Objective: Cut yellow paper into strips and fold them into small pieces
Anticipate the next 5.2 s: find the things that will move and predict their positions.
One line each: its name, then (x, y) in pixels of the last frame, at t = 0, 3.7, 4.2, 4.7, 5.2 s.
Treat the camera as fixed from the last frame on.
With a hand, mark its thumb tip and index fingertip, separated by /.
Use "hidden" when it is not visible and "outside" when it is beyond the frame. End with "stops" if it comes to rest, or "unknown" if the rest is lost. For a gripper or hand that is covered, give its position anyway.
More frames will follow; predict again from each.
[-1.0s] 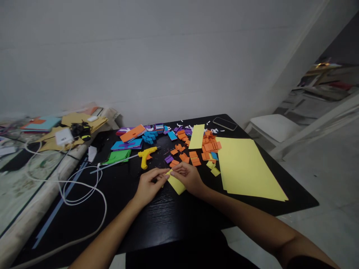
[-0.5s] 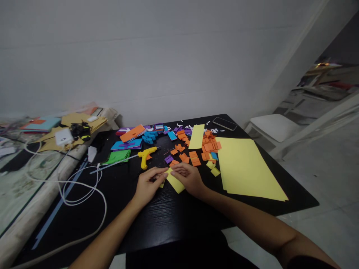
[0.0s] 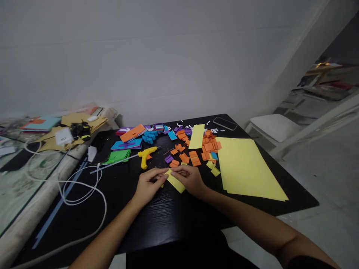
folded yellow paper strip: (176, 182) (175, 182) (175, 183) (172, 178) (168, 175)
left hand: (167, 176)/(169, 170) (167, 174)/(167, 177) (167, 174)/(168, 178) (163, 171)/(163, 175) (161, 169)/(161, 172)

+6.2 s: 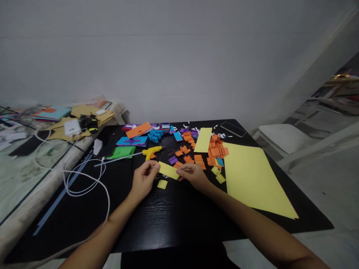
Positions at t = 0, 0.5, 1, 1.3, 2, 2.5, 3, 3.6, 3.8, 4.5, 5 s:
folded yellow paper strip: (169, 171) (170, 169) (173, 167) (174, 166) (174, 165) (174, 169) (175, 169) (178, 184) (178, 183) (179, 181) (172, 171)
left hand: (160, 166)/(160, 168) (160, 164)/(160, 166) (163, 167)/(161, 171) (165, 168)/(163, 173) (165, 167)/(162, 172) (165, 169)/(163, 174) (166, 169)/(163, 176) (171, 174)/(170, 173) (171, 175)/(170, 171) (171, 174)/(172, 171) (165, 168)/(164, 170)
right hand: (176, 172)/(177, 173) (176, 173)/(178, 169) (182, 165)/(184, 158) (186, 161)/(185, 158) (185, 166)/(181, 161) (185, 162)/(188, 175) (182, 164)/(183, 162) (174, 177)/(171, 171) (175, 175)/(171, 169) (175, 175)/(172, 171) (176, 174)/(176, 168)

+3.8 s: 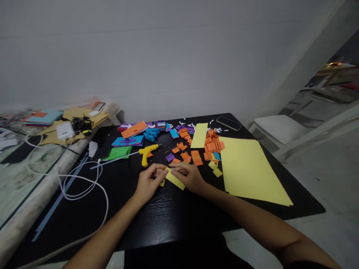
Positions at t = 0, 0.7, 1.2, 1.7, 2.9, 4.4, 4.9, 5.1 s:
folded yellow paper strip: (175, 179) (176, 178) (169, 168) (167, 165) (169, 165) (169, 184) stops
left hand: (168, 172)/(167, 169) (168, 171)/(168, 168) (161, 165)/(160, 168) (160, 163)/(159, 165) (162, 167)/(160, 171) (170, 174)/(169, 179) stops
right hand: (171, 173)/(168, 167) (172, 172)/(168, 168) (172, 171)/(173, 165) (175, 165)/(177, 162) (177, 160)/(177, 162) (174, 175)/(169, 169) (173, 174)/(170, 172) (173, 171)/(171, 171)

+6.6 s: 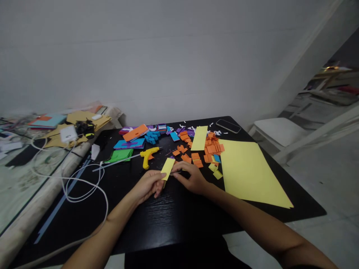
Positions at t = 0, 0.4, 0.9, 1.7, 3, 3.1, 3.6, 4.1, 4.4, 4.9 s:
folded yellow paper strip: (167, 169) (168, 180) (175, 178) (175, 178) (168, 169) (167, 168) (167, 171) (170, 184) (167, 184) (167, 199)
left hand: (167, 173)/(163, 185) (169, 175)/(164, 189) (166, 173)/(167, 168) (167, 174)/(167, 170) (158, 165)/(158, 168) (158, 165)/(158, 168) (160, 168)/(159, 171) (169, 179)/(167, 185) (169, 177)/(165, 183) (171, 183)/(169, 188)
right hand: (175, 176)/(172, 173) (172, 178)/(170, 177) (172, 175)/(169, 167) (172, 174)/(169, 169) (177, 163)/(175, 162) (176, 164)/(175, 165) (174, 169)/(178, 172) (174, 170)/(176, 173) (173, 172)/(174, 175) (170, 185)/(173, 187)

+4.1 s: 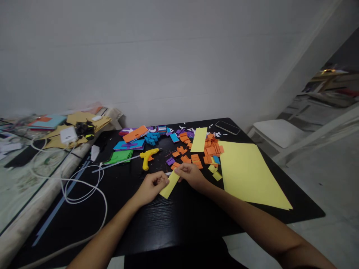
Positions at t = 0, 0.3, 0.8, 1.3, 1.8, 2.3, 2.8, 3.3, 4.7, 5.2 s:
folded yellow paper strip: (169, 185) (167, 185) (167, 200) (168, 200) (163, 192) (176, 203) (178, 194) (176, 199) (174, 193) (173, 194)
left hand: (169, 180)/(167, 186) (169, 178)/(165, 185) (171, 184)/(168, 189) (171, 181)/(167, 187) (165, 176)/(162, 182) (171, 187)/(170, 190) (163, 182)/(162, 185) (169, 182)/(168, 186) (169, 180)/(172, 177) (170, 181)/(172, 178)
right hand: (174, 171)/(176, 174) (173, 173)/(174, 176) (170, 186)/(172, 188) (174, 184)/(175, 186) (175, 178)/(177, 180) (171, 189)/(174, 190) (175, 180)/(177, 181) (172, 186)/(174, 186) (171, 180)/(173, 181) (171, 179)/(171, 179)

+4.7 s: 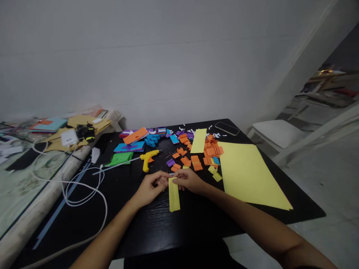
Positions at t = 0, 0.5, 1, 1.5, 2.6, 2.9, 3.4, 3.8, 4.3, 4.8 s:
folded yellow paper strip: (174, 194) (173, 195) (173, 195) (169, 191) (167, 191) (169, 190) (172, 191) (171, 189) stops
small folded orange paper piece: (176, 167) (176, 167) (176, 167) (176, 167) (174, 168) (172, 175) stops
left hand: (169, 182)/(172, 179) (169, 182)/(172, 179) (170, 182)/(172, 179) (169, 180)/(170, 177) (166, 177)/(165, 176) (165, 178)/(166, 178) (171, 180)/(170, 178) (170, 179)/(168, 177) stops
right hand: (171, 181)/(172, 182) (171, 180)/(171, 180) (171, 180)/(173, 180) (174, 174)/(175, 175) (177, 170)/(178, 169) (174, 175)/(177, 167) (172, 178)/(174, 172) (171, 180)/(172, 171) stops

